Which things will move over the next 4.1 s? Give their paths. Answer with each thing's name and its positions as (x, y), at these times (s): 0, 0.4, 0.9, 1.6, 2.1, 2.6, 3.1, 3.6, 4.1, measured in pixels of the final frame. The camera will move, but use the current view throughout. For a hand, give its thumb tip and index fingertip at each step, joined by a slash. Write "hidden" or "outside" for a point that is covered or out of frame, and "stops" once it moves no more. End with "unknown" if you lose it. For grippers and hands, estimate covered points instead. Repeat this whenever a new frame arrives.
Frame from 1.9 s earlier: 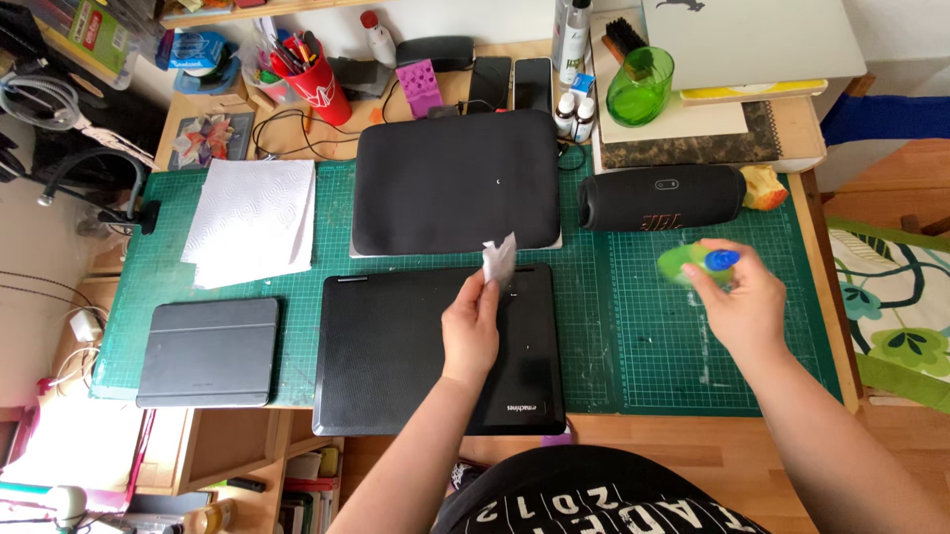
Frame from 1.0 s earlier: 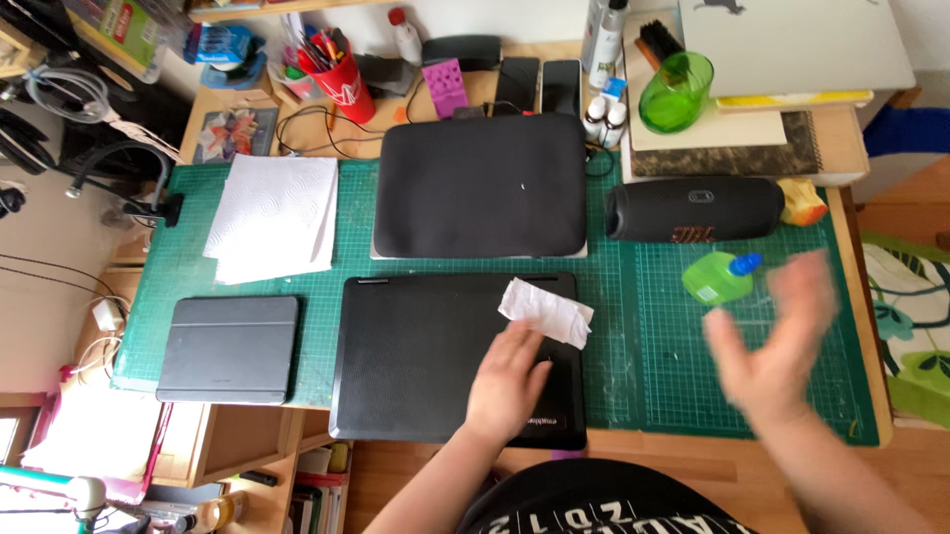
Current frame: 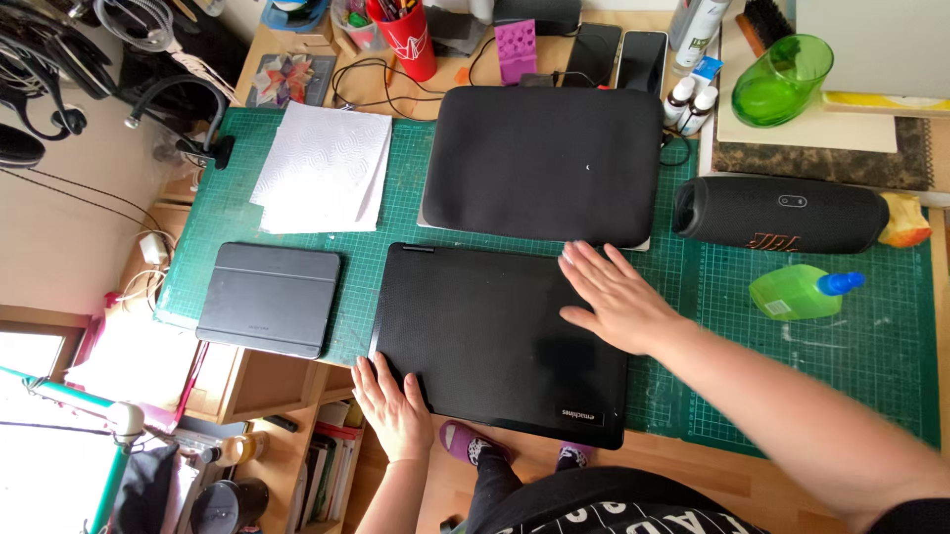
crumpled white paper wipe: (579, 257) (535, 393) hidden hidden hidden hidden hidden hidden (604, 261)
left hand: (410, 376)/(374, 355) (412, 377)/(376, 356) (372, 379)/(376, 353) (334, 402)/(371, 366) (331, 398)/(376, 369) (317, 406)/(378, 371) (359, 389)/(388, 377) (374, 389)/(391, 388) (365, 389)/(381, 384)
right hand: (562, 318)/(561, 259) (562, 473)/(520, 411) (446, 418)/(422, 355) (402, 410)/(381, 348) (407, 314)/(399, 258) (382, 338)/(359, 295) (368, 353)/(356, 298) (414, 294)/(425, 239) (584, 312)/(597, 258)

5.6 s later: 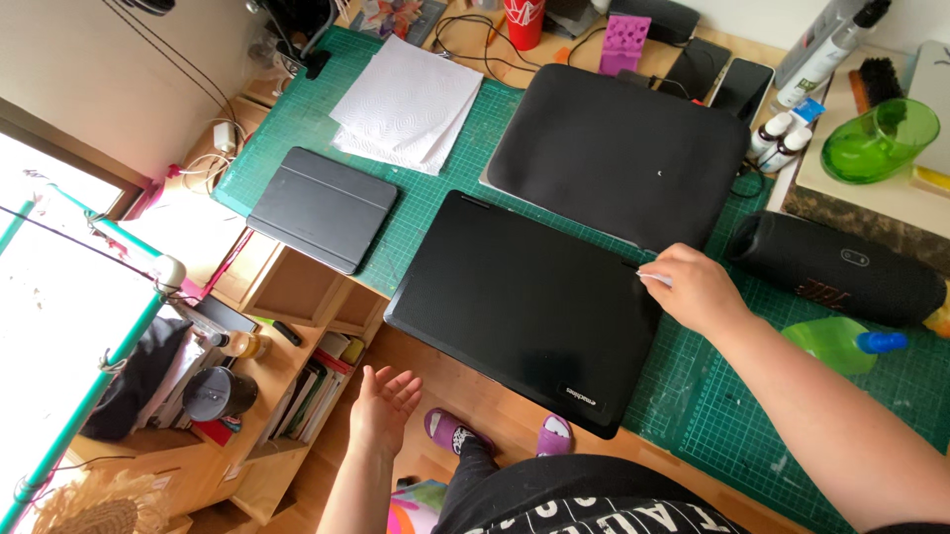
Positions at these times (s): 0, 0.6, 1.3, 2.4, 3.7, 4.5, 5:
crumpled white paper wipe: (655, 277) (657, 272) (627, 270) (527, 222) (504, 370) (549, 408) (668, 309)
left hand: (366, 369)/(392, 368) (410, 335)/(427, 342) (426, 336)/(446, 340) (398, 334)/(432, 341) (372, 312)/(402, 321) (451, 379)/(487, 370) (481, 375)/(516, 377)
right hand: (645, 278)/(645, 271) (647, 271)/(648, 268) (626, 269)/(618, 263) (538, 227)/(533, 222) (531, 434)/(499, 382) (589, 482)/(552, 418) (646, 311)/(673, 280)

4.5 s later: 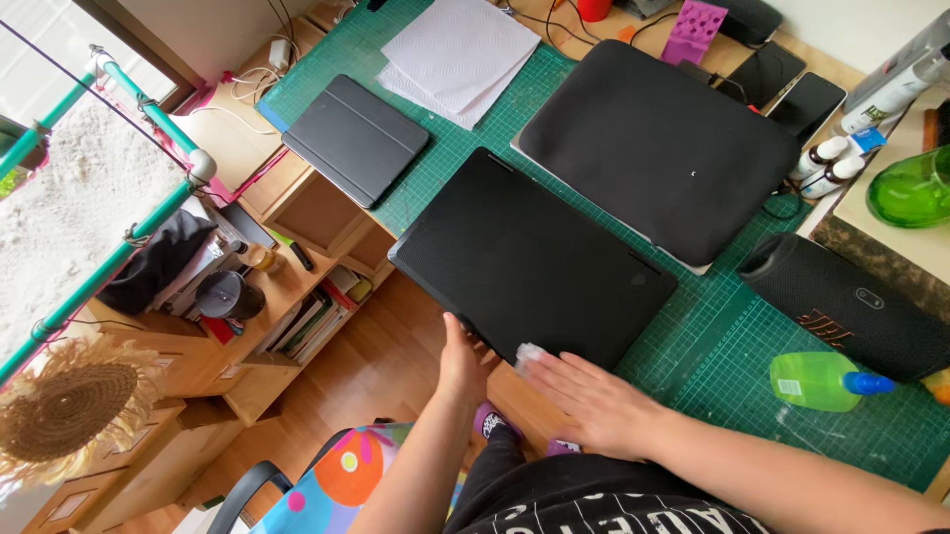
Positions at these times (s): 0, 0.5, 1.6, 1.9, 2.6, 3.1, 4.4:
black laptop: (531, 273) (531, 273) (531, 273) (531, 273) (531, 273) (531, 273) (577, 358)
crumpled white paper wipe: (531, 357) (670, 295) (492, 357) (414, 289) (448, 148) (528, 178) (737, 434)
left hand: (446, 315)/(482, 317) (475, 318)/(508, 328) (450, 337)/(493, 344) (407, 348)/(449, 348) (370, 263)/(412, 272) (383, 239)/(406, 249) (457, 400)/(469, 390)
right hand: (552, 431)/(532, 366) (647, 291)/(682, 270) (523, 388)/(505, 362) (436, 328)/(426, 294) (445, 172)/(451, 147) (532, 206)/(540, 177) (716, 387)/(705, 408)

